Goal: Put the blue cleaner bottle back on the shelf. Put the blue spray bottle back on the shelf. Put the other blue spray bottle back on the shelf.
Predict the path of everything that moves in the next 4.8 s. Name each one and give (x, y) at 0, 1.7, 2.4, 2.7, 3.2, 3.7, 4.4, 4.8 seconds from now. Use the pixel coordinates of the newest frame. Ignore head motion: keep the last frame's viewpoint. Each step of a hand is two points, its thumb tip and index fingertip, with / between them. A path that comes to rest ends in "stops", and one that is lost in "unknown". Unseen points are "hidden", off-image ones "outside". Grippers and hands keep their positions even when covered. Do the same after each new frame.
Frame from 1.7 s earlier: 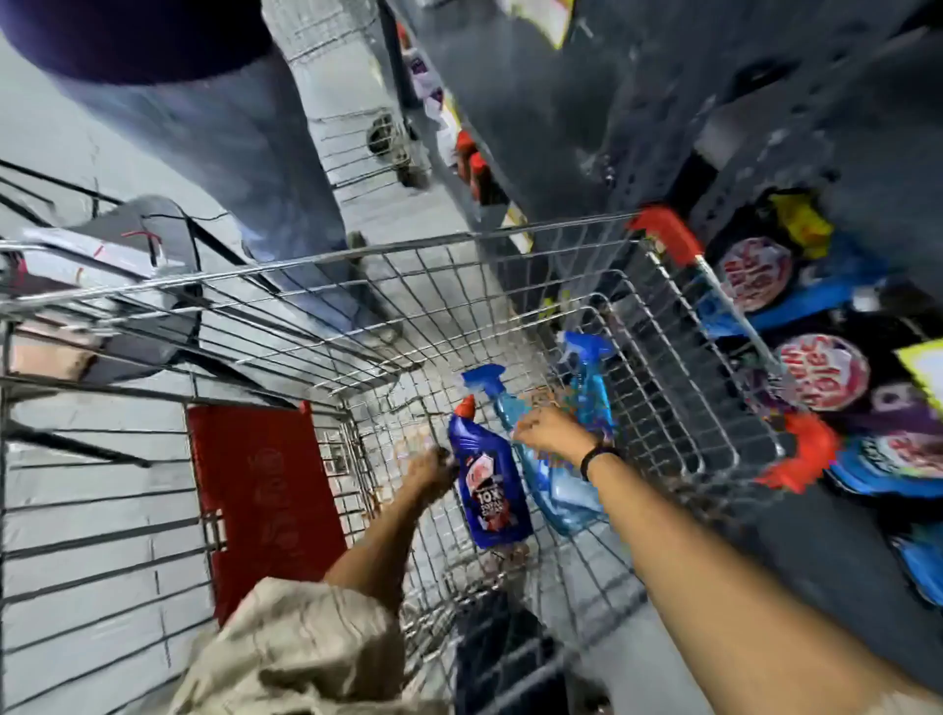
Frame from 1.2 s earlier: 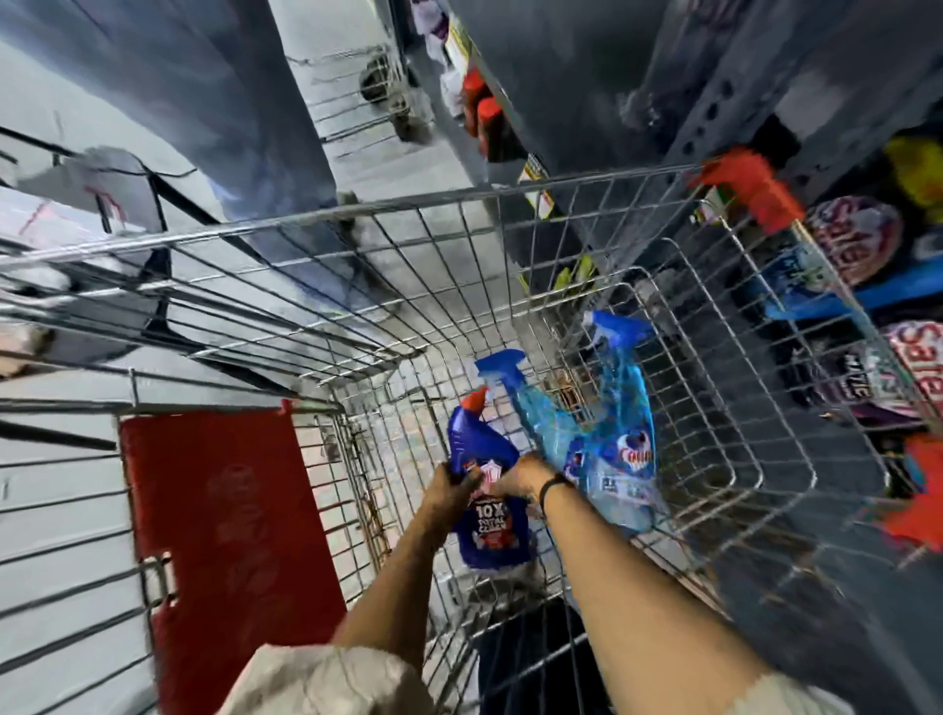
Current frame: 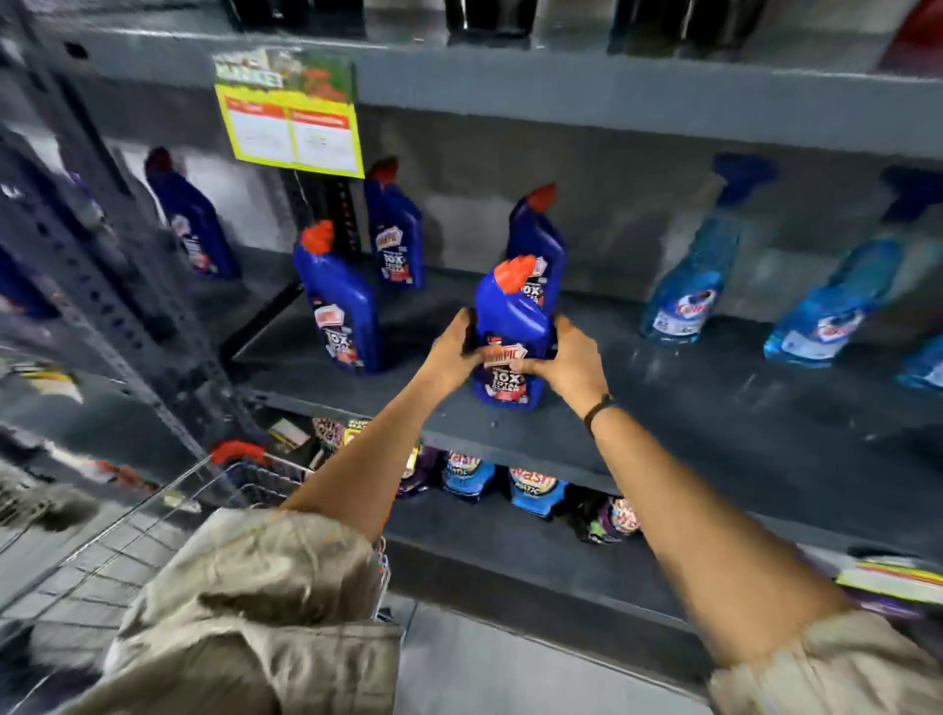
light blue Colin spray bottle: hidden (273, 605) (324, 563) (645, 503) (916, 346) (899, 375) hidden hidden
left hand: (491, 355)/(480, 325) (252, 633)/(259, 627) (272, 644)/(283, 618) (601, 607)/(600, 548) (859, 425)/(845, 380) (840, 436)/(839, 393) (150, 581)/(160, 567) (247, 714)/outside
right hand: (506, 364)/(538, 318) (270, 623)/(292, 619) (315, 614)/(346, 565) (632, 589)/(667, 531) (877, 426)/(934, 387) (857, 437)/(906, 403) (367, 481)/(365, 473) (271, 637)/(247, 648)

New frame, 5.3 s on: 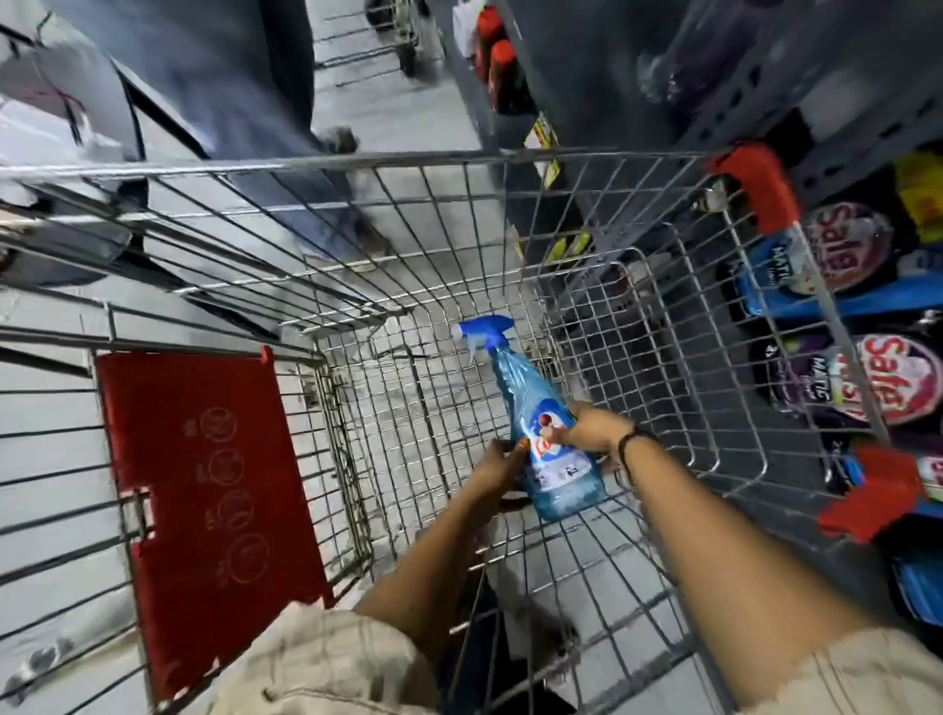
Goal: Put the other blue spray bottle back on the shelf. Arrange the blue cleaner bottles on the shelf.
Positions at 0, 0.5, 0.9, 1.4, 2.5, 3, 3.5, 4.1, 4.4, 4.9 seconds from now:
light blue Colin spray bottle: (539, 420) (733, 667) hidden hidden hidden hidden hidden hidden hidden hidden
left hand: (529, 440)/(529, 454) (649, 525)/(631, 580) unknown
right hand: (538, 434)/(548, 429) (690, 536)/(701, 594) unknown

